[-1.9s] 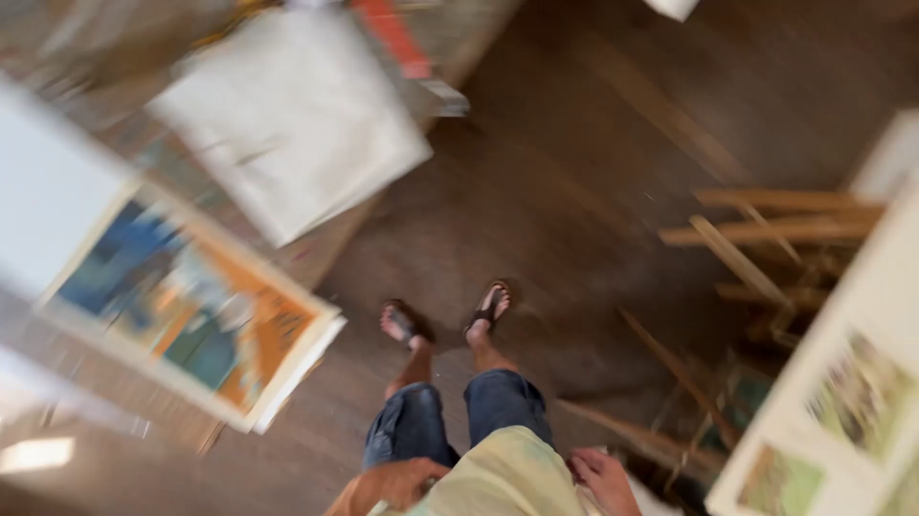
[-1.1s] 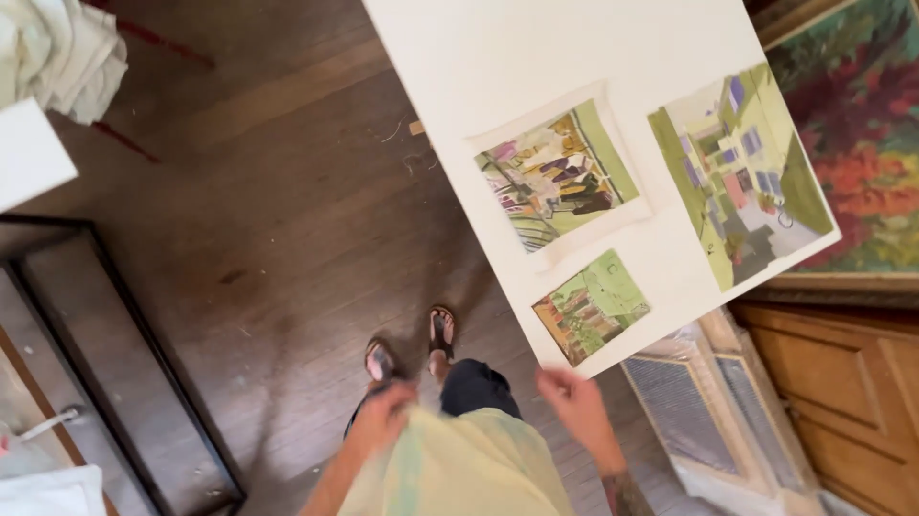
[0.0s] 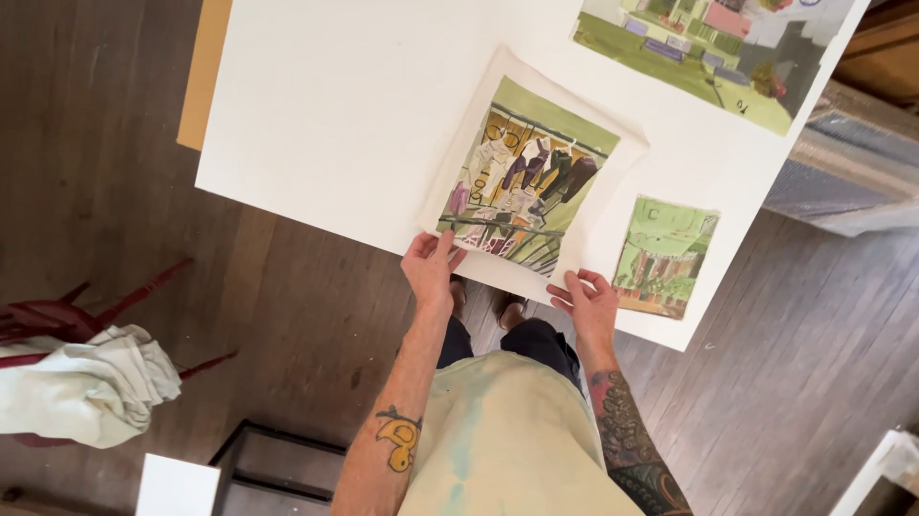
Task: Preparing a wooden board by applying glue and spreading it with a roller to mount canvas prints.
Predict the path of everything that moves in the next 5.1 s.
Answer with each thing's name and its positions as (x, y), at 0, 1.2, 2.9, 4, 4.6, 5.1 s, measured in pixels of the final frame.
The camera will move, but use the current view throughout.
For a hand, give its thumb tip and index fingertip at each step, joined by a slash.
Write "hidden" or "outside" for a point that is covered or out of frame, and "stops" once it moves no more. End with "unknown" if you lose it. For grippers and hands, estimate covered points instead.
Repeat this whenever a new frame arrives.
canvas print of hanging clothes: (527, 179) (567, 166) outside outside outside outside
left hand: (451, 234)/(443, 234) (471, 163)/(486, 153) outside outside outside outside
right hand: (567, 273)/(573, 272) (645, 225)/(651, 212) outside outside outside outside

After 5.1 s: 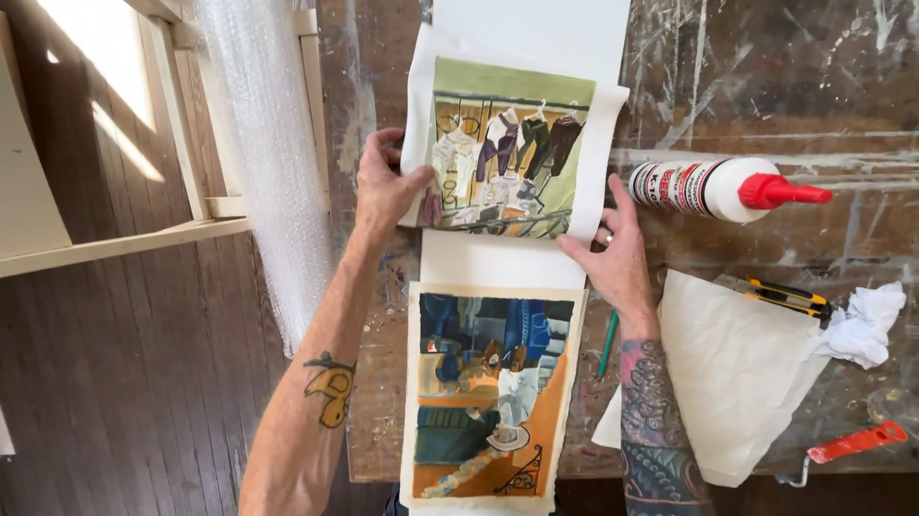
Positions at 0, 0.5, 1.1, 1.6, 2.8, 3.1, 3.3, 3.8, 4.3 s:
canvas print of hanging clothes: (507, 148) (507, 158) (508, 161) (510, 171) (514, 171) stops
left hand: (433, 176)/(402, 136) (435, 219)/(401, 164) (440, 232)/(388, 189) (437, 253)/(402, 205) (500, 268)/(499, 270) (500, 270)/(502, 269) (499, 270)/(502, 268) (501, 276)/(503, 276) (500, 280)/(503, 278)
right hand: (559, 243)/(619, 179) (567, 230)/(593, 189) (560, 249)/(595, 211) (563, 253)/(603, 223) (571, 256)/(597, 241) (549, 266)/(589, 239) (550, 267)/(588, 241) (559, 274)/(584, 246) (555, 277)/(582, 242)

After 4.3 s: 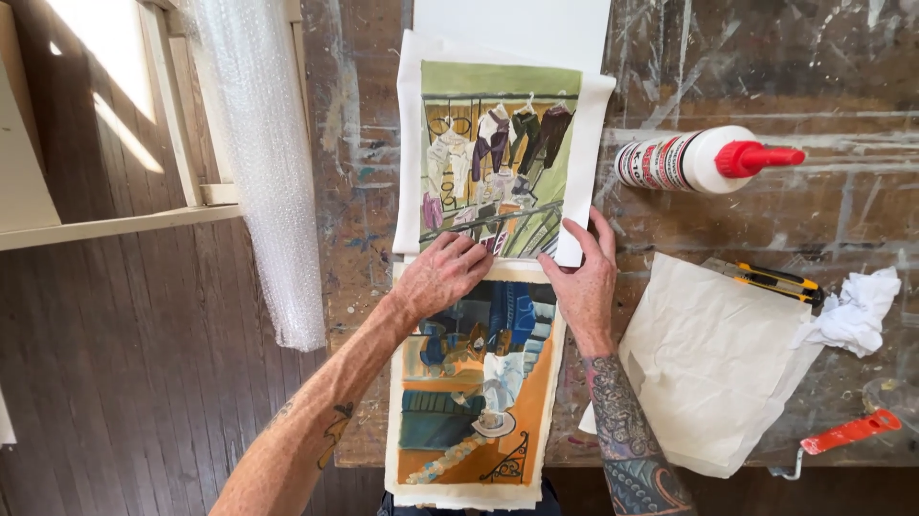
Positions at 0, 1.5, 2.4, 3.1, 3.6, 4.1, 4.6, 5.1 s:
canvas print of hanging clothes: (497, 158) (497, 161) (497, 155) (505, 165) (504, 162) (506, 157) (500, 160) (466, 254)
left hand: (484, 261)/(487, 259) (485, 261)/(497, 260) (483, 262)/(502, 256) (509, 120)/(517, 75) (552, 85)/(556, 74) (543, 75)/(545, 16) (420, 251)/(388, 207) (332, 270)/(323, 224)
right hand: (538, 258)/(565, 223) (526, 259)/(568, 223) (543, 251)/(568, 221) (544, 254)/(562, 227) (546, 254)/(563, 226) (547, 251)/(570, 223) (555, 257)/(574, 229) (552, 339)/(575, 277)

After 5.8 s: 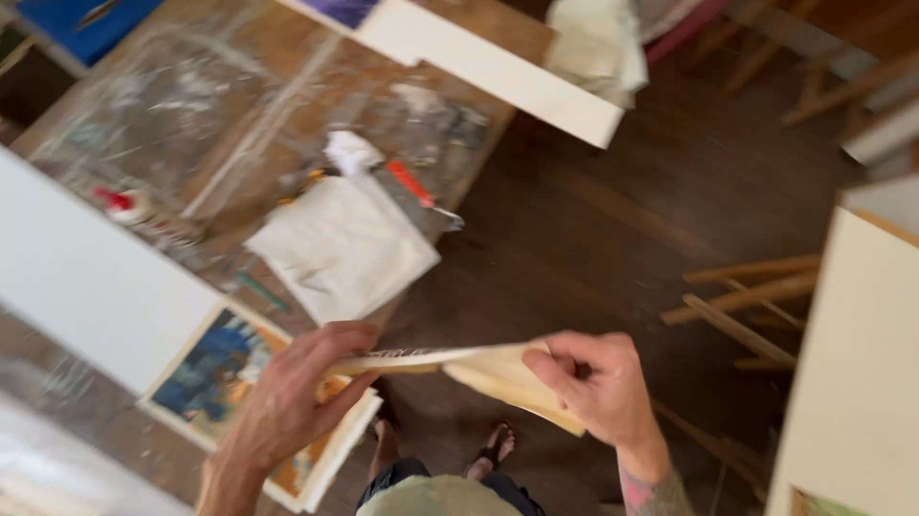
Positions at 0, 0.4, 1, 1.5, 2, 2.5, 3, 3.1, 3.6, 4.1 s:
canvas print of hanging clothes: (467, 373) (766, 374) (782, 320) (594, 241) (470, 237) (465, 257) (496, 228) (528, 222) (702, 210) (804, 208)
clear spray bottle with white trigger: (427, 132) (427, 132) (427, 132) (427, 132) (427, 132) (497, 133) (604, 300) (616, 311) (741, 352) (815, 391)
left hand: (373, 371)/(370, 348) (695, 343)/(724, 354) (702, 287)/(773, 309) (527, 286)/(594, 254) (439, 291)/(453, 217) (423, 269)/(428, 206) (452, 223)/(484, 158) (481, 208)/(522, 145) (669, 176)/(729, 107) (767, 171)/(837, 113)
right hand: (530, 355)/(535, 372) (840, 342)/(837, 369) (868, 303)/(847, 329) (622, 211)/(608, 222) (411, 140)/(416, 105) (488, 105)/(488, 84) (605, 279)/(602, 276) (623, 290)/(622, 287) (778, 327)/(778, 329) (867, 376)/(854, 378)

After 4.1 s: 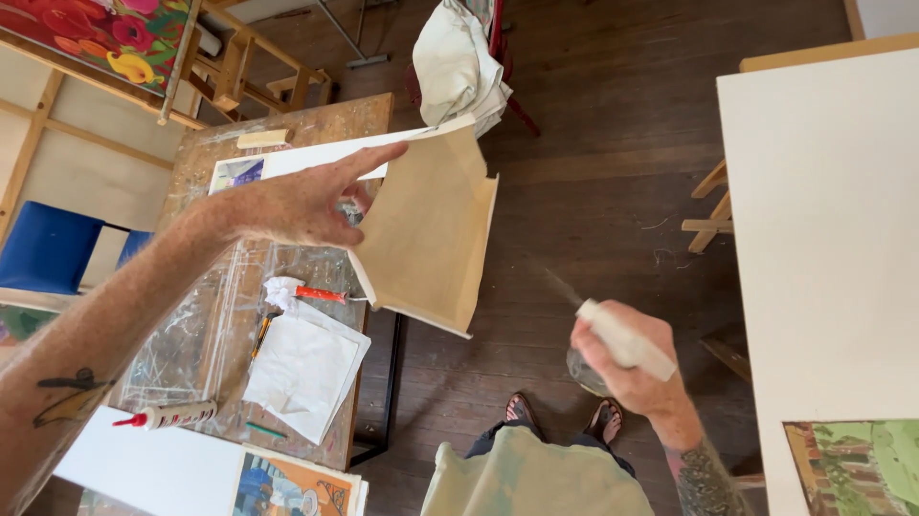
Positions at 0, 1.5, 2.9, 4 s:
canvas print of hanging clothes: (428, 229) (438, 241) (299, 272) (556, 157)
clear spray bottle with white trigger: (615, 348) (649, 364) (298, 227) hidden
left hand: (341, 242)/(394, 148) (369, 260)/(419, 150) (278, 320)/(303, 279) (460, 167)/(520, 154)
right hand: (569, 343)/(569, 346) (610, 361)/(617, 369) (286, 239)/(290, 237) (580, 181)/(576, 185)

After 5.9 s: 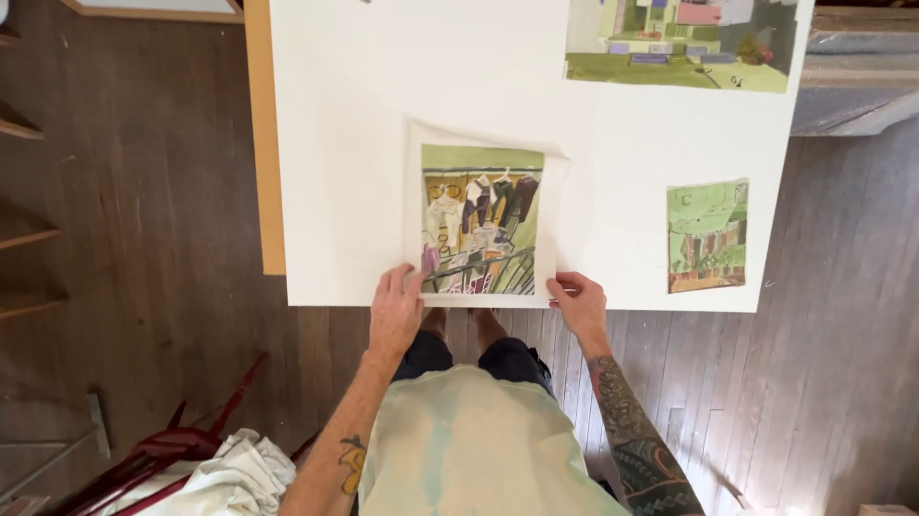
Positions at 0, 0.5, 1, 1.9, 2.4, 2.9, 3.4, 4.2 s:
canvas print of hanging clothes: (481, 219) (491, 220) (485, 212) (489, 204) (504, 207) (503, 208) (504, 206) (502, 214)
left hand: (415, 296)/(422, 278) (419, 244)/(411, 221) (429, 140)/(434, 124) (442, 132)/(443, 126) (440, 130)/(435, 120) (481, 130)/(447, 123) (470, 125)/(430, 106) (437, 282)/(421, 289)
right hand: (549, 280)/(557, 275) (562, 263)/(578, 252) (566, 146)/(578, 155) (572, 138)/(570, 126) (585, 136)/(584, 127) (552, 134)/(576, 130) (581, 124)/(593, 119) (553, 290)/(571, 291)

